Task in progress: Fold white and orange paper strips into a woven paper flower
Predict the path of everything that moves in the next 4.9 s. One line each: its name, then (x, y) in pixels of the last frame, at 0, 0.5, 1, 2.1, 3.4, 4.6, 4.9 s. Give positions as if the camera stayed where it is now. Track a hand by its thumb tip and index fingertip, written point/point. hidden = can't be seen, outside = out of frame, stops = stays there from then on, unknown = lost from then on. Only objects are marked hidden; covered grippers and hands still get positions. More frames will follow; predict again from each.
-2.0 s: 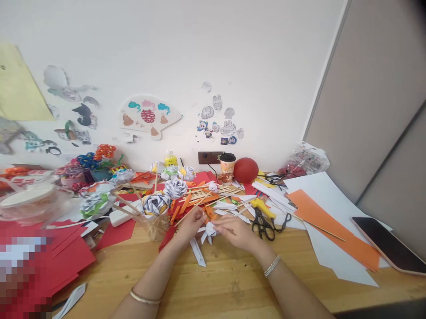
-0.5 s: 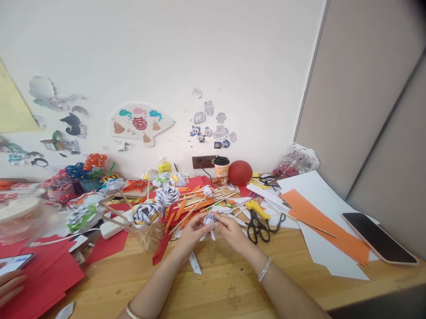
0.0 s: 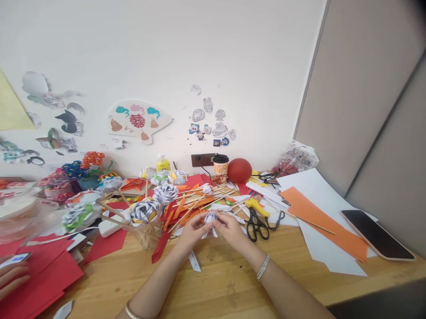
left hand: (213, 223)/(213, 214) (213, 223)/(213, 215) (213, 223)/(213, 214) (214, 225)/(213, 217) (214, 230)/(206, 202) (208, 222)/(206, 218) (208, 221)/(209, 218)
right hand: (214, 220)/(209, 211) (213, 220)/(209, 211) (215, 218)/(208, 214) (215, 217)/(208, 221) (221, 212)/(219, 209) (213, 222)/(209, 221) (212, 222)/(209, 220)

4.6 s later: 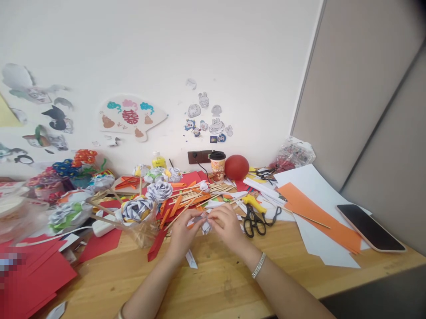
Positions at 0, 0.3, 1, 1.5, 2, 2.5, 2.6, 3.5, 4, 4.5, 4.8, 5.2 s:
white woven paper flower: (206, 224) (204, 224) (206, 227) (209, 235) (207, 237) (205, 238) (205, 238) (206, 241) stops
left hand: (204, 220)/(203, 216) (204, 219)/(206, 215) (205, 221)/(204, 219) (208, 222)/(206, 223) (207, 227)/(204, 231) (207, 227)/(205, 228) (208, 228)/(206, 228) (206, 232)/(206, 232) (205, 226)/(206, 228) (206, 232)/(203, 231) (205, 231)/(203, 230) (208, 228)/(203, 227)
right hand: (209, 219)/(205, 218) (209, 219)/(205, 218) (208, 220)/(209, 220) (210, 224)/(211, 224) (209, 228)/(210, 226) (207, 229)/(211, 227) (206, 230)/(211, 230) (207, 233)/(211, 236) (208, 232)/(210, 235) (207, 237)/(203, 238) (207, 237)/(203, 236) (209, 234)/(206, 234)

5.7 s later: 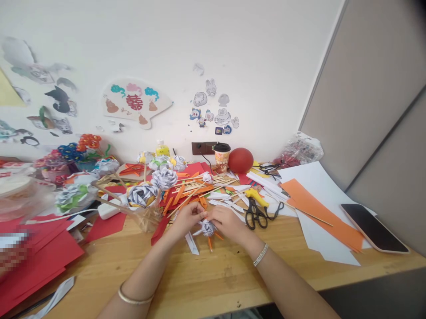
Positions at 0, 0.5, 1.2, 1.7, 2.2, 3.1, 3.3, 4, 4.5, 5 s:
white woven paper flower: (208, 228) (207, 226) (208, 224) (208, 223) (211, 222) (209, 206) (210, 206) (204, 217) (205, 218) (208, 211)
left hand: (209, 213)/(203, 215) (207, 212)/(203, 213) (202, 212)/(202, 213) (204, 211)/(203, 213) (207, 208)/(202, 212) (206, 211)/(209, 200) (207, 210)/(207, 197) (203, 204)/(202, 208) stops
right hand: (210, 219)/(205, 223) (211, 220)/(205, 220) (202, 233)/(202, 216) (202, 230)/(203, 220) (208, 221)/(206, 219) (212, 211)/(208, 197) (212, 211)/(209, 199) (206, 227)/(199, 209) (207, 225)/(199, 210) (212, 220)/(209, 196)

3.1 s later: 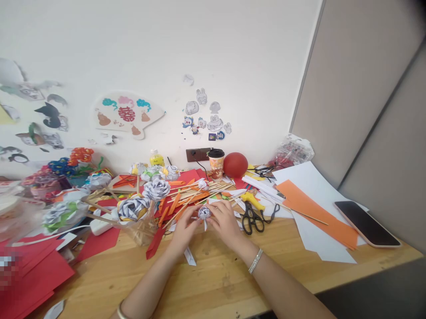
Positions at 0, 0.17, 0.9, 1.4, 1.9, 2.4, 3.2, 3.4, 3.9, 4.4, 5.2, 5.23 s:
white woven paper flower: (204, 214) (205, 214) (200, 226) (201, 227) (204, 219) (201, 220) (201, 229) (199, 226) (198, 225) (201, 223) stops
left hand: (201, 219)/(204, 207) (202, 218)/(202, 205) (198, 212)/(198, 216) (198, 212)/(197, 218) (198, 211)/(197, 216) (198, 210)/(198, 215) (200, 213)/(201, 216) (197, 210)/(197, 215) (195, 209)/(195, 211) (198, 209)/(197, 213) (206, 228)/(210, 217) (206, 228)/(210, 218)
right hand: (207, 218)/(203, 205) (208, 219)/(203, 207) (202, 236)/(193, 218) (203, 234)/(194, 219) (208, 228)/(203, 203) (205, 228)/(201, 211) (210, 231)/(195, 222) (209, 233)/(194, 227) (204, 234)/(194, 219) (207, 214)/(204, 213) (209, 215)/(210, 217) (209, 214)/(210, 216)

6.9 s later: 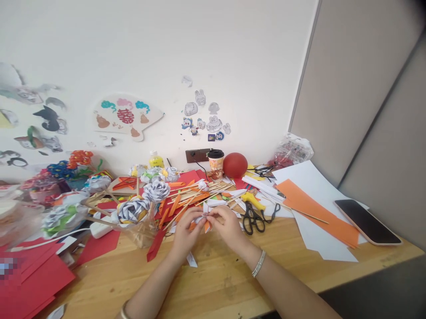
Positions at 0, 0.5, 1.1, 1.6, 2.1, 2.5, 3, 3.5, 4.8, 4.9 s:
white woven paper flower: (202, 218) (207, 220) (202, 229) (205, 227) (205, 221) (205, 222) (208, 229) (209, 237) (204, 237) (204, 236)
left hand: (204, 219)/(206, 217) (204, 218)/(208, 221) (202, 215)/(206, 218) (205, 218)/(205, 216) (203, 218)/(204, 213) (203, 218)/(204, 214) (206, 221)/(204, 222) (209, 226)/(205, 228) stops
right hand: (209, 218)/(207, 218) (211, 217)/(208, 217) (208, 224)/(208, 220) (210, 219)/(206, 217) (210, 218)/(206, 214) (210, 219)/(207, 215) (210, 220)/(208, 219) (211, 225)/(212, 227) (208, 226)/(202, 228) (208, 226)/(202, 228)

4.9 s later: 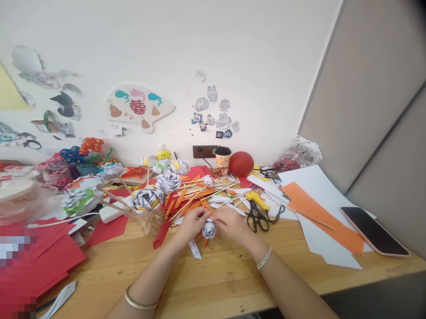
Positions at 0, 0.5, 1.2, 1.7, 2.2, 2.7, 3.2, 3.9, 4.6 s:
white woven paper flower: (209, 229) (205, 226) (205, 223) (204, 220) (203, 216) (199, 220) (194, 209) (212, 210) (216, 224)
left hand: (211, 213)/(210, 220) (205, 209)/(204, 217) (204, 206)/(203, 214) (202, 205)/(202, 211) (202, 203)/(202, 208) (198, 203)/(201, 209) (192, 202)/(194, 205) (191, 204)/(194, 197) (214, 215)/(215, 210)
right hand: (213, 220)/(208, 222) (212, 221)/(204, 220) (210, 221)/(202, 215) (210, 222)/(202, 212) (207, 225)/(207, 203) (201, 228)/(198, 208) (214, 212)/(212, 203) (222, 205)/(217, 202) (214, 212)/(214, 210)

